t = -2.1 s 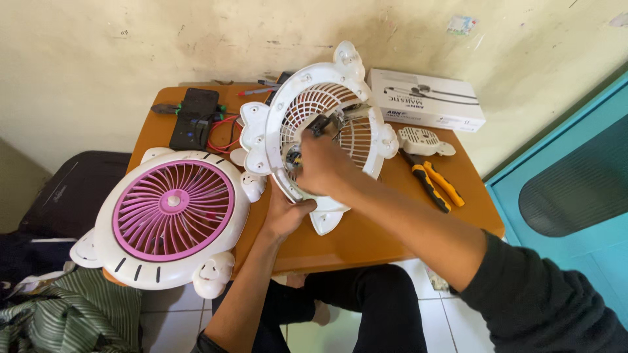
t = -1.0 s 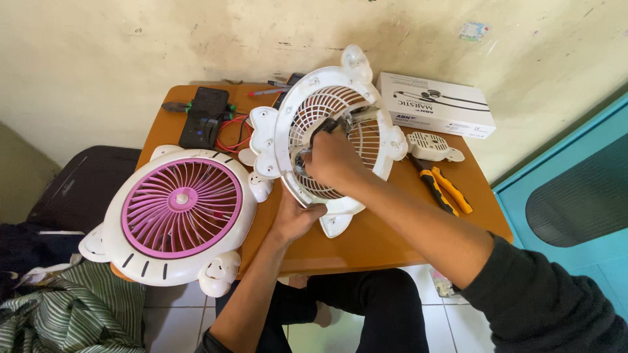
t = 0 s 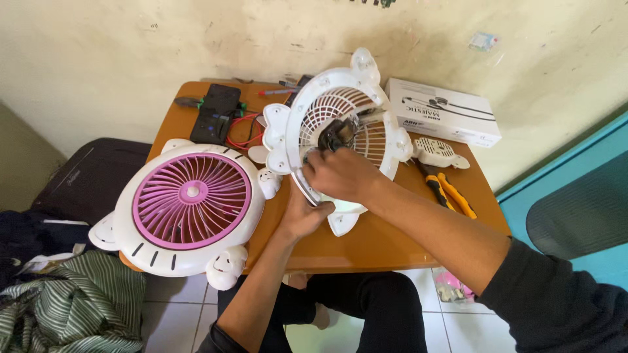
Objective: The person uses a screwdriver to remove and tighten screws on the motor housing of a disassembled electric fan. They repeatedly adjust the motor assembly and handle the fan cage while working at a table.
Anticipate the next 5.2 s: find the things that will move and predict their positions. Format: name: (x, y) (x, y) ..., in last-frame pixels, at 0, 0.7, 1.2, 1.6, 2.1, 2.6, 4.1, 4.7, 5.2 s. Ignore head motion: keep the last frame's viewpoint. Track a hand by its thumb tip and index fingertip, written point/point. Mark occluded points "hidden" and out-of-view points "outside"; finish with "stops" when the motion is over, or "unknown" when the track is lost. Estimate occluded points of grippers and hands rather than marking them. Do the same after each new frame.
white fan cage with motor: (339, 136) (333, 138) (335, 134) (338, 137) (343, 148) (341, 155) (338, 162) (341, 162) (343, 159)
small yellow screwdriver: hidden hidden (314, 161) (356, 149) (413, 132) (412, 150) hidden hidden (440, 139)
left hand: (329, 206)/(312, 166) (333, 205)/(317, 171) (332, 205)/(318, 170) (325, 207)/(310, 165) (311, 198)/(307, 166) (295, 185)/(292, 167) (368, 180)/(358, 139) (369, 185)/(359, 141) (366, 167)/(361, 152)
right hand: (320, 174)/(320, 167) (319, 176)/(320, 171) (316, 171)/(323, 143) (318, 168)/(326, 162) (415, 140)/(419, 127) (396, 154)/(396, 147) (390, 151)/(386, 143) (393, 153)/(386, 146) (426, 146)/(427, 137)

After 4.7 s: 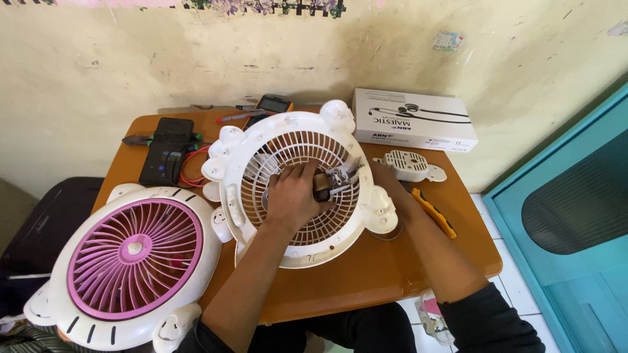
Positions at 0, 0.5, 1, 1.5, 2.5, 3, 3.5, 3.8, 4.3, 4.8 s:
small yellow screwdriver: hidden (399, 153) (421, 254) (498, 325) (411, 201) (422, 155) (428, 143) (351, 154) (332, 168) (328, 166)
white slotted motor cover: (407, 165) (407, 165) (407, 165) (407, 165) (407, 165) (405, 161) (407, 147) (320, 158) (300, 177) (298, 172)
left hand: (330, 210)/(315, 163) (323, 193)/(317, 175) (396, 267)/(395, 254) (452, 322)/(457, 309) (391, 207)/(385, 195) (395, 182)/(395, 148) (401, 171)/(403, 132) (311, 190)/(317, 132) (283, 202)/(295, 150) (275, 186)/(287, 144)
right hand: (354, 171)/(347, 163) (384, 163)/(386, 151) (409, 256)/(406, 236) (483, 314)/(487, 306) (400, 204)/(403, 190) (408, 161)/(415, 146) (406, 176)/(411, 135) (342, 188)/(333, 135) (326, 198)/(313, 156) (322, 194)/(314, 153)

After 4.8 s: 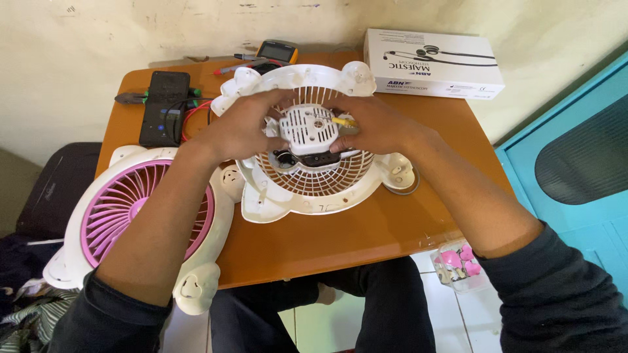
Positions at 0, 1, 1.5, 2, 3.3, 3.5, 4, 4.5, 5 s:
small yellow screwdriver: (341, 122) (339, 132) (336, 127) (343, 116) (333, 103) (335, 112) (339, 114) (337, 122) (332, 130)
white slotted motor cover: (308, 129) (306, 142) (305, 144) (303, 145) (318, 122) (317, 129) (317, 128) (322, 142) (319, 146)
left hand: (284, 145)/(294, 97) (282, 164)/(292, 117) (282, 167)/(297, 118) (281, 170)/(298, 119) (310, 158)/(302, 113) (308, 161)/(299, 118) (302, 159)/(299, 111) (303, 166)/(301, 126) (304, 174)/(311, 125)
right hand: (336, 153)/(325, 106) (334, 164)/(321, 118) (339, 153)/(319, 121) (343, 134)/(330, 110) (333, 159)/(317, 92) (335, 162)/(318, 98) (330, 159)/(327, 103) (335, 171)/(328, 118) (338, 175)/(324, 119)

